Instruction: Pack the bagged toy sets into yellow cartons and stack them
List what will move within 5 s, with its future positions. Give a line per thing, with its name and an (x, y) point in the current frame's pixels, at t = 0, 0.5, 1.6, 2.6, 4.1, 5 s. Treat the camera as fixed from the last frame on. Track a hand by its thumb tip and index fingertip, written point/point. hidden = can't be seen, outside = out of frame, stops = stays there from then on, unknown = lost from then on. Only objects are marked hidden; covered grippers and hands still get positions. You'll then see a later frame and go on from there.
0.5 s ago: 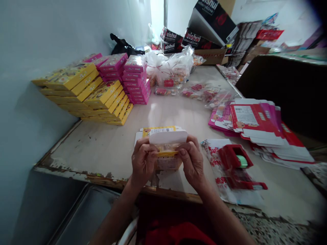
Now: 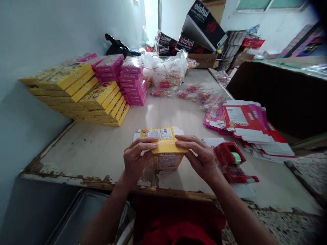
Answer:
filled yellow carton: (168, 154) (168, 155) (169, 164) (196, 197) (125, 127) (103, 86)
left hand: (159, 153)/(156, 148) (165, 148)/(162, 144) (166, 147)/(161, 146) (210, 170)/(204, 174) (105, 128)/(114, 118) (159, 140)/(158, 128)
right hand: (182, 151)/(176, 144) (179, 150)/(176, 144) (245, 161)/(257, 130) (258, 189)/(253, 193) unknown

